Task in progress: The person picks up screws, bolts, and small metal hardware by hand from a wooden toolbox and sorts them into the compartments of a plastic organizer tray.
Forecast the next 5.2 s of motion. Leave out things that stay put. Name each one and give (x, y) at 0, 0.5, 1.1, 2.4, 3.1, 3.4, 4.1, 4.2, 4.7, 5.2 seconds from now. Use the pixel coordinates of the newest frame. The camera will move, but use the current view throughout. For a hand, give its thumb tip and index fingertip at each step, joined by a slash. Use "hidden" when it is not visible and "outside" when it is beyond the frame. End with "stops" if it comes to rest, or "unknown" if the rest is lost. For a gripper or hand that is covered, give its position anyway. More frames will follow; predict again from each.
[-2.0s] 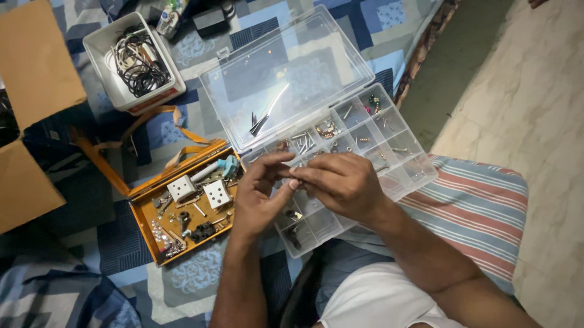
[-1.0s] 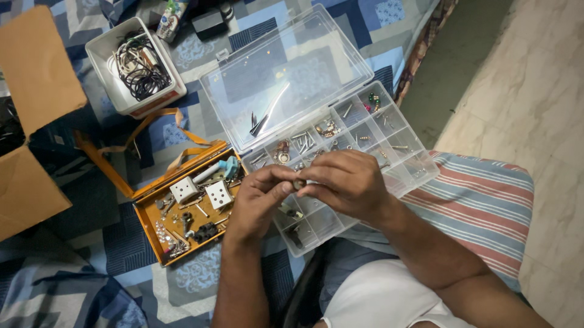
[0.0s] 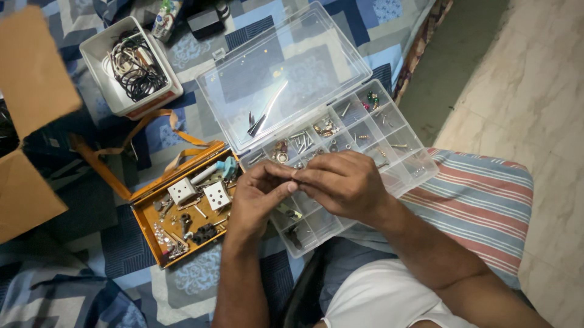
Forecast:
right hand: (301, 187)/(299, 174) (304, 186)/(300, 174) (301, 190)/(299, 178) (302, 193)/(301, 183) (301, 197)/(304, 188) (305, 193)/(300, 190) (301, 196)/(305, 187) (302, 196)/(306, 187) (302, 189)/(310, 180) (303, 189)/(305, 181)

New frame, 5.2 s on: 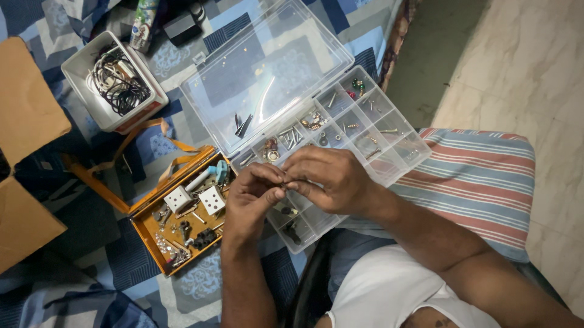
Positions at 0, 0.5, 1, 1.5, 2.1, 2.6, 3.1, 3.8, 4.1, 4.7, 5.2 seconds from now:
left hand: (284, 192)/(277, 182) (284, 196)/(281, 190) (280, 189)/(274, 181) (281, 189)/(276, 183) (280, 193)/(280, 179) (287, 191)/(280, 179) (288, 185)/(287, 171) (283, 180)/(286, 169) (284, 181)/(284, 167) (288, 186)/(288, 175) (289, 186)/(288, 178)
right hand: (289, 184)/(289, 175) (291, 190)/(288, 180) (291, 191)/(290, 181) (290, 191)/(291, 178) (290, 191)/(291, 179) (292, 187)/(292, 176) (293, 182)/(294, 175) (294, 183)/(293, 176) stops

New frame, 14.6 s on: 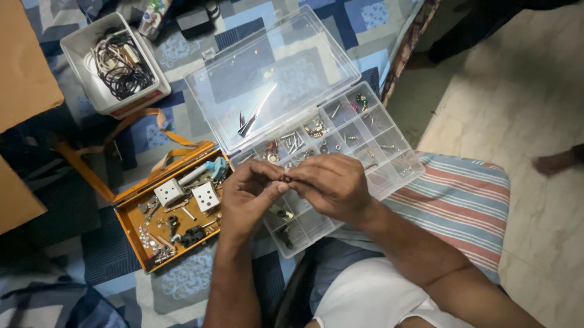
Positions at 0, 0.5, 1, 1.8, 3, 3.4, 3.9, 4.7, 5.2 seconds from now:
left hand: (283, 186)/(275, 178) (286, 188)/(279, 181) (289, 190)/(280, 182) (290, 192)/(289, 177) (283, 184)/(279, 174) (281, 182)/(278, 169) (286, 185)/(285, 173) (283, 182)/(280, 172) (287, 187)/(285, 176)

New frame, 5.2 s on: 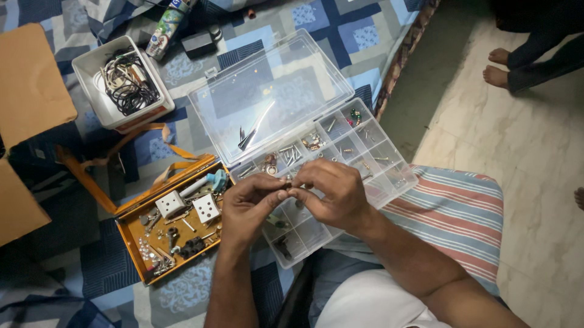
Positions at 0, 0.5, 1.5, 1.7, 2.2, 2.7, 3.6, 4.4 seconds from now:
right hand: (290, 190)/(297, 181) (295, 184)/(295, 175) (291, 189)/(296, 181) (291, 188)/(298, 181) (291, 186)/(294, 178) (294, 191)/(286, 185) (290, 189)/(290, 181) (291, 196)/(290, 187)

